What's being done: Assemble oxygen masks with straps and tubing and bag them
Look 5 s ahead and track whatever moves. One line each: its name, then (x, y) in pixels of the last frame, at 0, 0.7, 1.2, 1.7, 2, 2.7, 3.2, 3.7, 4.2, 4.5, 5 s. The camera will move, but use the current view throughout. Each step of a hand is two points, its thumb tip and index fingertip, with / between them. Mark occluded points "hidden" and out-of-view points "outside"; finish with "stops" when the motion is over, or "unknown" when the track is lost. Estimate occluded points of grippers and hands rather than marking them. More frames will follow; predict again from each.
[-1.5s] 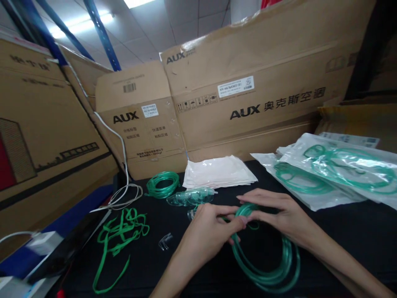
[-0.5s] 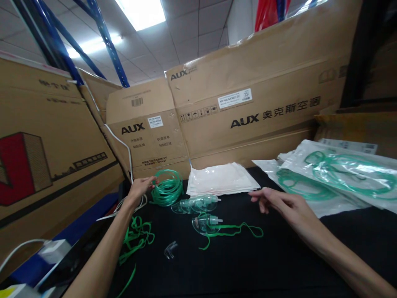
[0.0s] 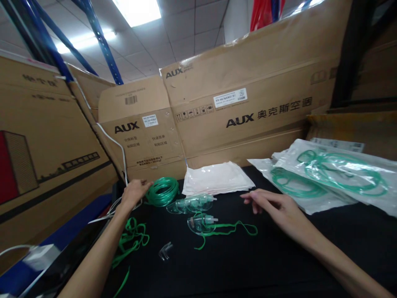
clear green oxygen mask: (202, 223) (216, 228) (216, 212) (225, 218) (226, 217) (229, 214) (226, 219) (229, 215) (228, 218) (232, 206) (235, 202)
green elastic strap: (227, 228) (222, 245) (232, 234) (225, 229) (235, 241) (236, 254) (236, 261) (227, 260) (227, 263) (223, 264) (173, 230)
left hand: (153, 181)/(149, 181) (210, 233)/(213, 222) (220, 216)/(209, 212) (218, 217)/(222, 221) (221, 221)/(222, 230) (216, 217)/(216, 223) (223, 223)/(215, 243) (218, 227)/(219, 238) (217, 235)/(219, 245) (218, 248)/(223, 256) (158, 203)/(158, 215)
right hand: (250, 193)/(244, 205) (224, 235)/(212, 214) (219, 219)/(211, 207) (225, 232)/(210, 197) (224, 233)/(214, 212) (228, 226)/(222, 207) (229, 243)/(217, 212) (228, 227)/(217, 210) (227, 229)/(215, 214) (232, 214)/(219, 198) (233, 208)/(222, 193)

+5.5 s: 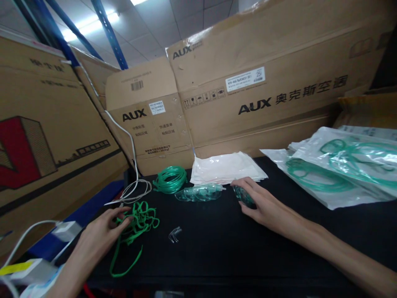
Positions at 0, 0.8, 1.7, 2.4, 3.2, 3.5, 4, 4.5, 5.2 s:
clear green oxygen mask: (243, 195) (243, 197) (235, 208) (229, 199) (233, 204) (234, 204) (237, 205) (240, 204) (240, 206)
metal nose clip: hidden hidden hidden hidden (229, 203) (230, 203) (232, 201) (233, 198) (235, 197)
right hand: (242, 203)/(228, 185) (240, 205)/(228, 188) (238, 226)/(225, 202) (233, 197)/(228, 197) (231, 202)/(223, 197) (232, 204)/(224, 199) (233, 202)/(227, 199) (234, 198)/(225, 193) (233, 198)/(227, 198)

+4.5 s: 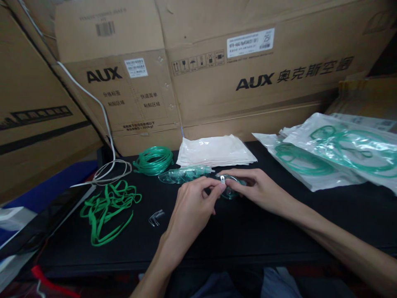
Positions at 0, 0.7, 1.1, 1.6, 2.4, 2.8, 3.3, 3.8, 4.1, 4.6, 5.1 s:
clear green oxygen mask: (230, 187) (230, 189) (231, 191) (227, 191) (228, 194) (230, 192) (227, 201) (226, 202) stops
metal nose clip: (223, 180) (225, 180) (223, 184) (217, 185) (216, 189) (217, 186) (158, 215) (157, 216) (159, 214) (160, 220) (157, 221)
left hand: (224, 185)/(225, 193) (225, 184)/(225, 187) (226, 190)/(229, 177) (219, 193)/(223, 176) (220, 197)/(224, 182) (220, 193)/(226, 178) (169, 215)/(168, 215) (158, 227)/(162, 205) (160, 212)/(152, 216) (159, 213)/(156, 218) (150, 213)/(153, 217)
right hand: (224, 181)/(215, 176) (223, 180)/(216, 181) (225, 180)/(221, 188) (222, 182)/(218, 187) (223, 182)/(224, 195) (224, 177)/(228, 194) (218, 189)/(225, 202) (218, 190)/(222, 202) stops

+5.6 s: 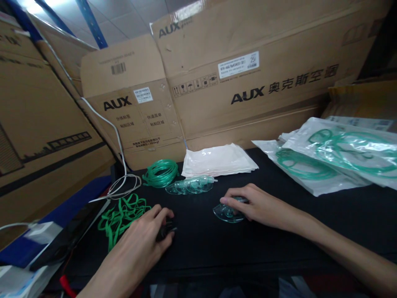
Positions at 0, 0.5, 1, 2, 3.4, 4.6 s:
clear green oxygen mask: (228, 212) (228, 212) (228, 213) (229, 213) (200, 183) (202, 180)
left hand: (167, 229)/(171, 220) (166, 226)/(166, 222) (162, 227)/(166, 225) (159, 226)/(164, 221) (198, 187)/(200, 180) (200, 184)/(200, 176)
right hand: (221, 200)/(225, 211) (220, 201)/(225, 211) (222, 201)/(224, 211) (222, 202)/(224, 211) (210, 173)/(203, 172) (210, 180)/(204, 173)

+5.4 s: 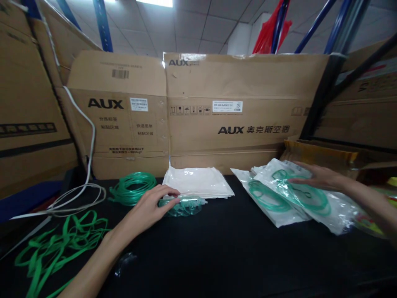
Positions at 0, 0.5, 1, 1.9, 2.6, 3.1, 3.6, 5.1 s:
clear and white plastic bag: (305, 193) hidden hidden (205, 183) (181, 162) (188, 166) (187, 168) (194, 178)
coil of green tubing: (305, 195) hidden hidden (204, 179) (184, 162) (193, 167) (206, 173) (277, 145)
oxygen mask with green strap: (282, 178) hidden hidden (194, 164) (171, 151) (177, 156) (183, 164) (249, 169)
left hand: (179, 199)/(180, 197) (179, 197)/(180, 196) (175, 192)/(177, 190) (189, 175)/(189, 174) (174, 167)/(168, 167) (186, 178)/(180, 169) (157, 165)/(162, 163) (174, 171)/(172, 180)

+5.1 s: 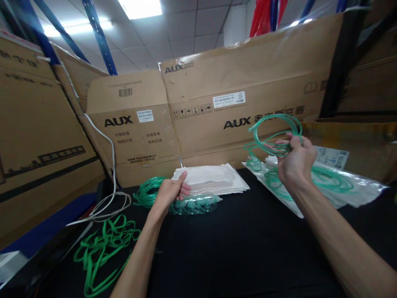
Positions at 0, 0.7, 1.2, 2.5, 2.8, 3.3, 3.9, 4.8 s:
clear and white plastic bag: (205, 176) (214, 178) stops
coil of green tubing: (277, 135) (280, 130) (282, 129) (279, 211) (267, 232) stops
oxygen mask with green strap: (254, 161) (259, 160) (259, 161) (222, 231) (218, 249) (214, 250) (222, 246) (220, 246)
left hand: (185, 173)/(184, 181) (209, 185)/(208, 180) (227, 187)/(225, 181) (232, 241)/(229, 222) (232, 273)/(227, 238) (227, 260)/(224, 232) (219, 243)/(233, 234) (231, 253)/(236, 247)
right hand: (295, 139)/(291, 134) (301, 130)/(296, 129) (303, 131)/(298, 126) (277, 194)/(278, 194) (264, 209)/(259, 206) (241, 262)/(240, 257) (241, 256)/(239, 257) (242, 257)/(248, 267)

